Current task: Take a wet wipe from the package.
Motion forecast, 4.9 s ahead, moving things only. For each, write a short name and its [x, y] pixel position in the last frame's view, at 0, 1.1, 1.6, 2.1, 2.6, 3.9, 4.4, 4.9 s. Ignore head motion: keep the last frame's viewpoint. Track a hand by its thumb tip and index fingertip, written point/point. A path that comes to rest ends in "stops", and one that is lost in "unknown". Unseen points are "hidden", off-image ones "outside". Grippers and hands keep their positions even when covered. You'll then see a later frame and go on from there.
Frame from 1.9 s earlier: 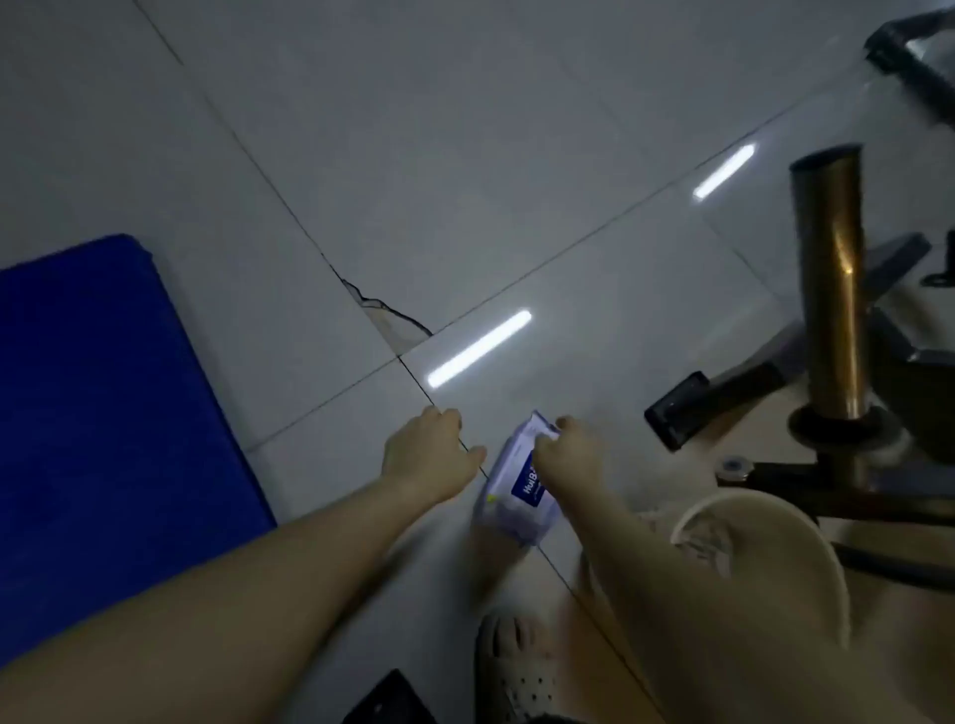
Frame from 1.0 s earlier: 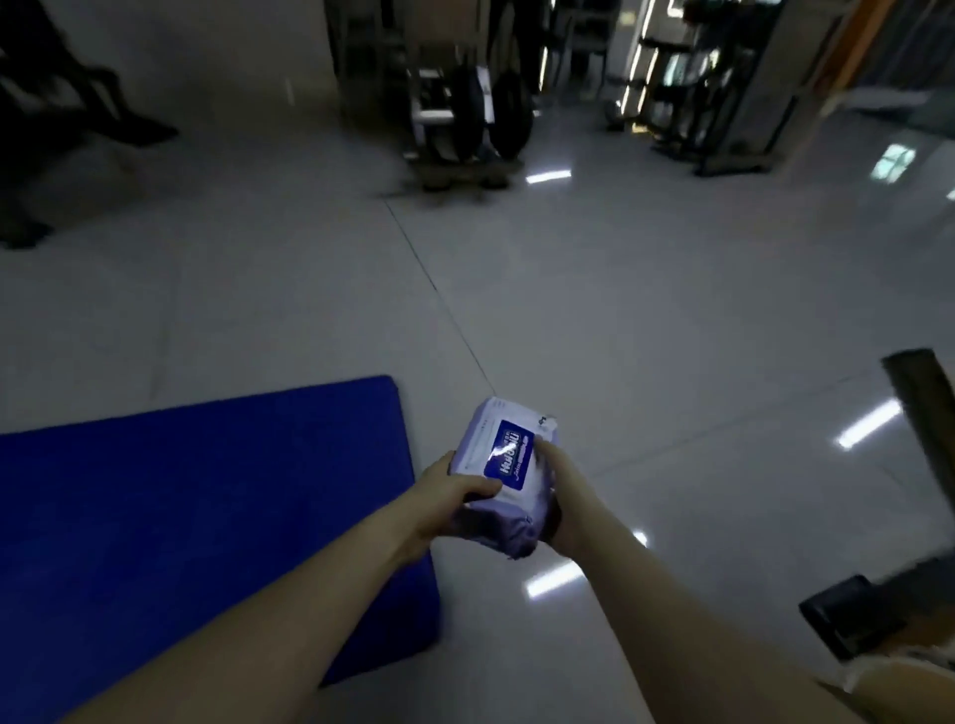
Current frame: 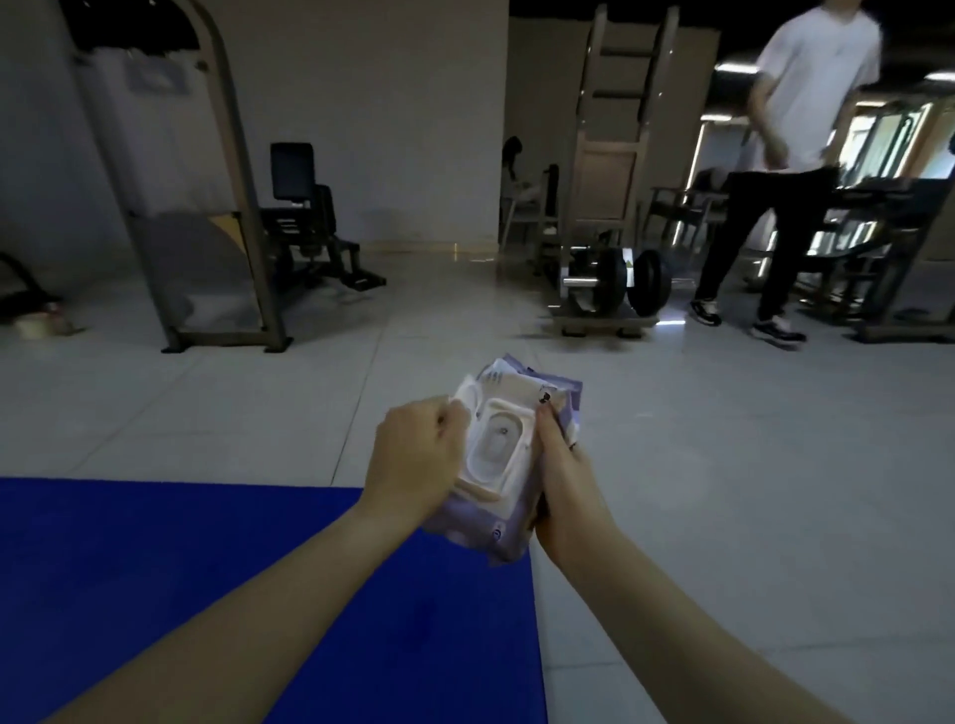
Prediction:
purple wet wipe package: [501, 457] [512, 462] [522, 461] [497, 474] [498, 470] [491, 482] [490, 492] [477, 490]
white wet wipe: hidden hidden hidden hidden hidden [463, 441] [393, 503] [396, 548]
left hand: [455, 403]/[446, 444] [496, 448]/[494, 449] [495, 474]/[498, 474] [482, 476]/[488, 479] [488, 473]/[484, 479] [440, 414]/[456, 424] [402, 406]/[409, 422] [473, 466]/[454, 480]
right hand: [537, 407]/[514, 420] [529, 427]/[516, 432] [541, 415]/[525, 430] [507, 430]/[499, 434] [508, 429]/[502, 432] [517, 433]/[507, 449] [514, 439]/[503, 459] [487, 446]/[479, 456]

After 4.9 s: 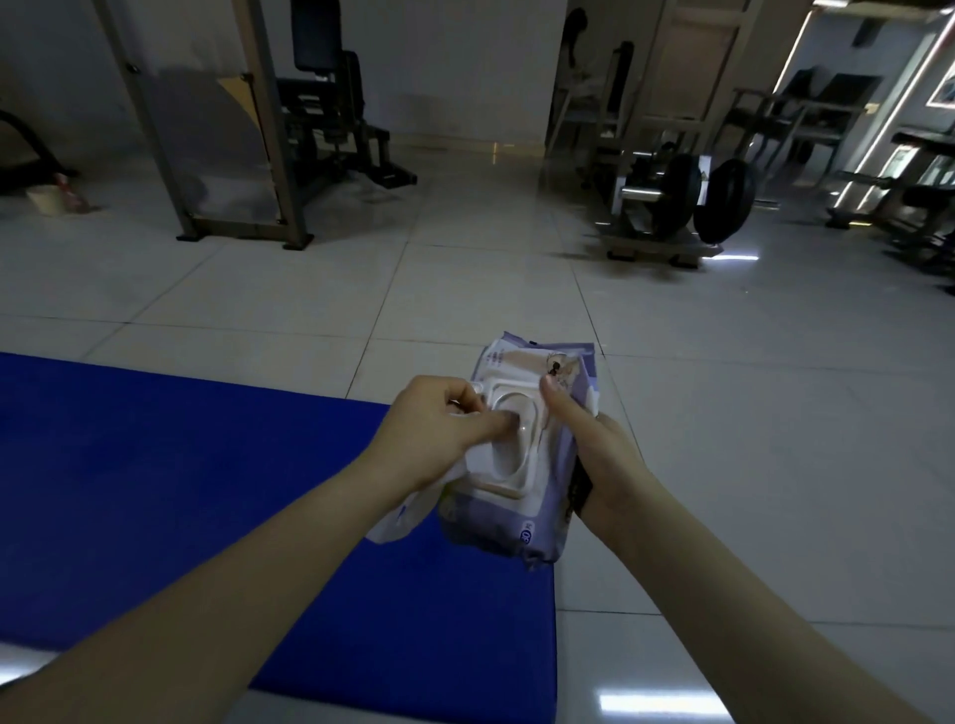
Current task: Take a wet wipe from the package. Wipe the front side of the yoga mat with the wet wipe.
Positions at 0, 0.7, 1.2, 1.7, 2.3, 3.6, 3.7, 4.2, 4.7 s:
purple wet wipe package: [522, 449] [555, 440] [544, 423] outside outside outside stops
white wet wipe: [409, 508] [415, 488] [428, 506] [775, 494] outside [677, 380] [581, 419] [466, 560] [495, 627]
left hand: [517, 413]/[489, 428] [501, 389]/[501, 430] [521, 427]/[508, 417] outside/[924, 393] outside [644, 340]/[654, 342] [550, 388]/[563, 398] [460, 545]/[470, 540] [421, 629]/[424, 637]
right hand: [538, 389]/[522, 399] [571, 394]/[569, 387] [552, 406]/[559, 372] outside outside [703, 387]/[671, 358] [593, 429]/[583, 383] [464, 530]/[479, 551] [510, 614]/[505, 617]

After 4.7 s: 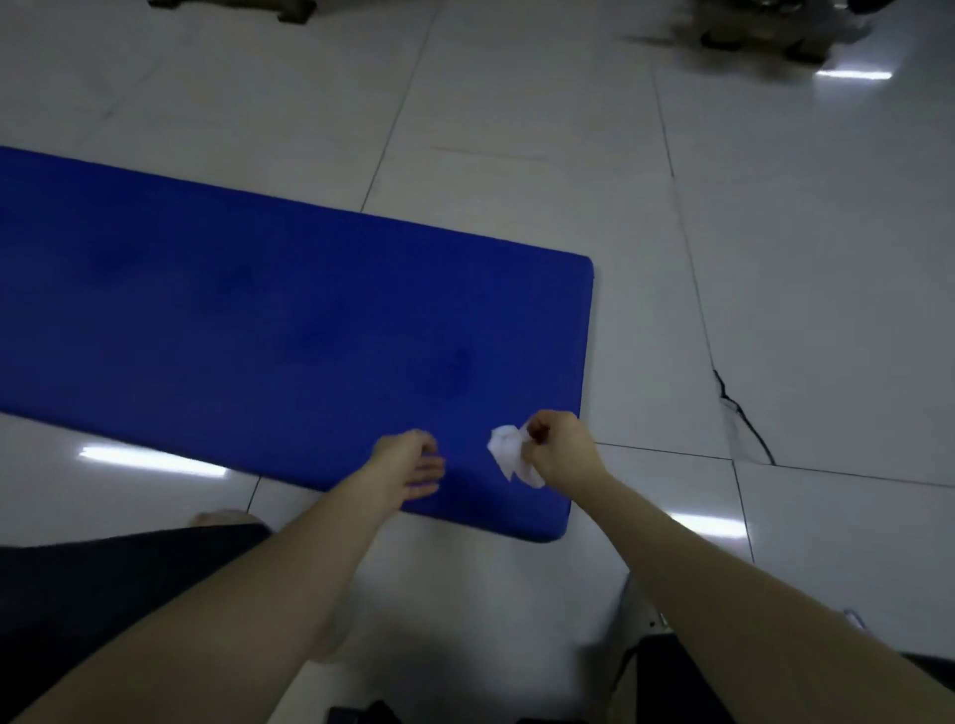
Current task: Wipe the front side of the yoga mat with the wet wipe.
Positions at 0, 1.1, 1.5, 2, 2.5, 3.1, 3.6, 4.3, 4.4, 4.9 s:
white wet wipe: [513, 452] [643, 500] [640, 515] [503, 489] [639, 507] [523, 470] [614, 454] [632, 450] [628, 444] [543, 433]
blue yoga mat: [276, 336] [402, 361] [422, 363] stops
left hand: [435, 447]/[438, 455] [485, 508]/[463, 524] [467, 502]/[442, 471] [469, 503]/[441, 460] [469, 501]/[442, 459] [471, 478]/[451, 436] stops
right hand: [531, 441]/[525, 444] [660, 497]/[660, 511] [647, 505]/[645, 522] [509, 476]/[517, 493] [652, 500]/[659, 509] [541, 458]/[541, 465] [626, 443]/[626, 453] [644, 441]/[644, 447] [640, 437]/[641, 442] [556, 414]/[557, 424]

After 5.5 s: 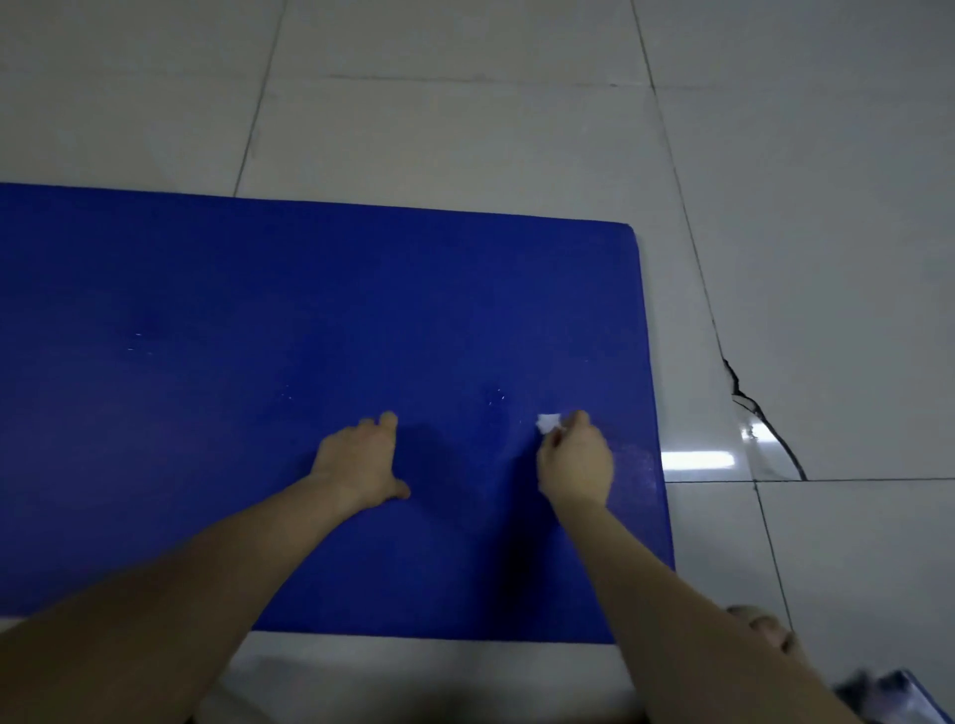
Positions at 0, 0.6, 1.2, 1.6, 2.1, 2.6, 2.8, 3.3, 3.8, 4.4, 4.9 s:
white wet wipe: [549, 425] [609, 453] [598, 423] [519, 425] [615, 403] [524, 398] [615, 393] [509, 363] [625, 370] [484, 338] [630, 348]
left hand: [412, 494]/[388, 442] [413, 495]/[396, 405] [424, 495]/[436, 385] [438, 473]/[425, 360] [436, 475]/[423, 363] [436, 474]/[425, 361] [437, 473]/[425, 360] [439, 474]/[424, 361] [427, 421]/[424, 315] [427, 418]/[421, 328] [428, 419]/[422, 327]
right hand: [558, 429]/[567, 428] [629, 432]/[630, 431] [605, 427]/[607, 434] [523, 415]/[535, 423] [628, 399]/[624, 404] [525, 387]/[534, 398] [634, 387]/[633, 387] [515, 372]/[512, 372] [641, 370]/[633, 364] [492, 345]/[478, 351] [651, 351]/[644, 346]

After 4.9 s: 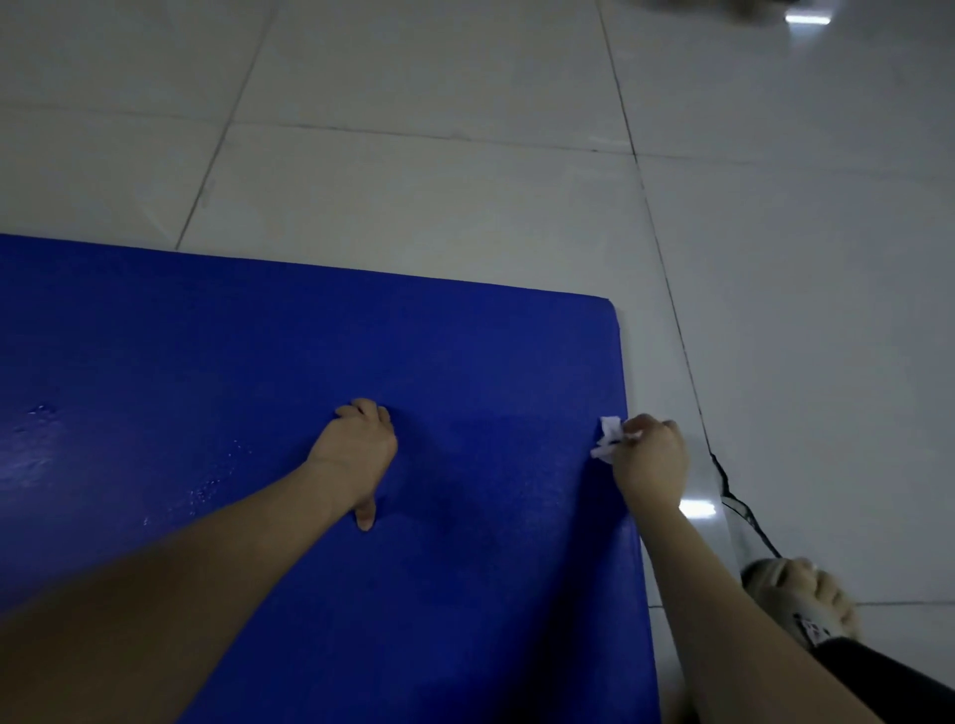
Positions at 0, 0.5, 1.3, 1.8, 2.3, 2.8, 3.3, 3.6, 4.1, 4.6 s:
white wet wipe: [610, 439] [450, 397] [503, 369] [607, 372] [469, 340] [598, 345] [479, 317] [505, 318] [541, 303] [542, 307]
left hand: [374, 527]/[375, 411] [379, 530]/[381, 403] [378, 527]/[381, 400] [390, 454]/[371, 375] [383, 449]/[356, 340] stops
right hand: [633, 444]/[626, 436] [471, 424]/[453, 409] [512, 375]/[512, 362] [605, 386]/[613, 366] [475, 343]/[473, 336] [593, 358]/[606, 345] [488, 335]/[484, 326] [512, 331]/[507, 314] [552, 312]/[549, 305] [551, 325]/[536, 316]

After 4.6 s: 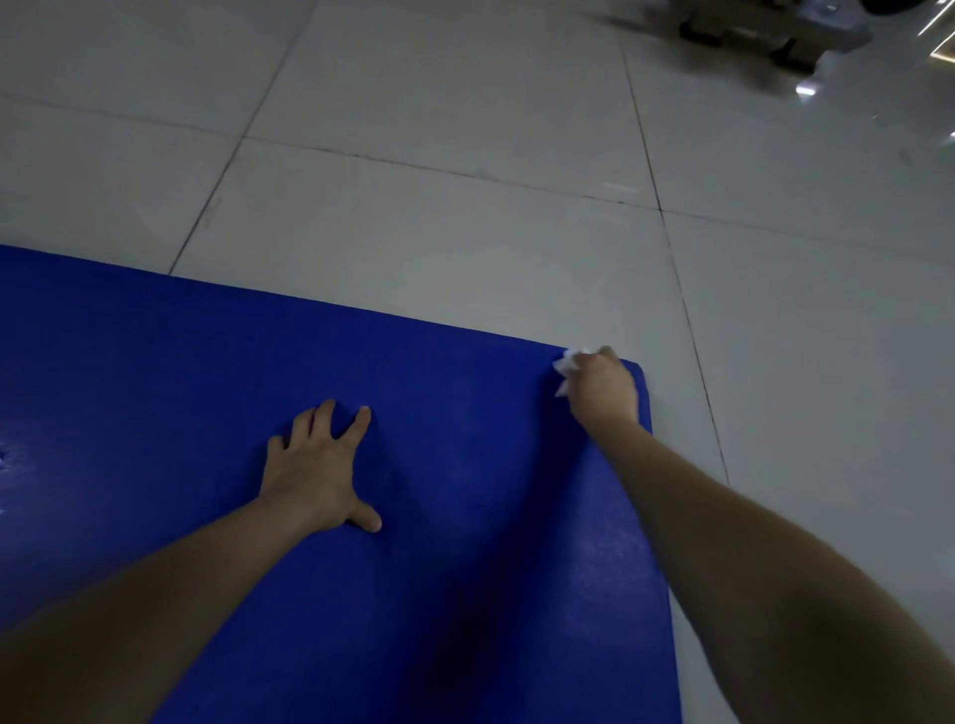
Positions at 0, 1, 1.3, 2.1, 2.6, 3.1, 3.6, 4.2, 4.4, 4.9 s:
white wet wipe: [570, 369] [458, 343] [476, 344] [360, 345] [519, 389] [347, 369] [511, 426] [330, 390] [413, 403] [424, 439]
left hand: [392, 522]/[368, 393] [398, 487]/[368, 418] [472, 348]/[468, 334] [354, 332]/[344, 332] [506, 393]/[504, 389] [327, 356]/[325, 362] [496, 422]/[493, 418] [323, 394]/[318, 395] [409, 408]/[409, 416] [429, 454]/[416, 435]
right hand: [576, 387]/[561, 376] [531, 436]/[564, 434] [523, 454]/[566, 433] [519, 453]/[568, 424] [524, 453]/[562, 429] [522, 453]/[566, 430] [523, 454]/[563, 434] stops

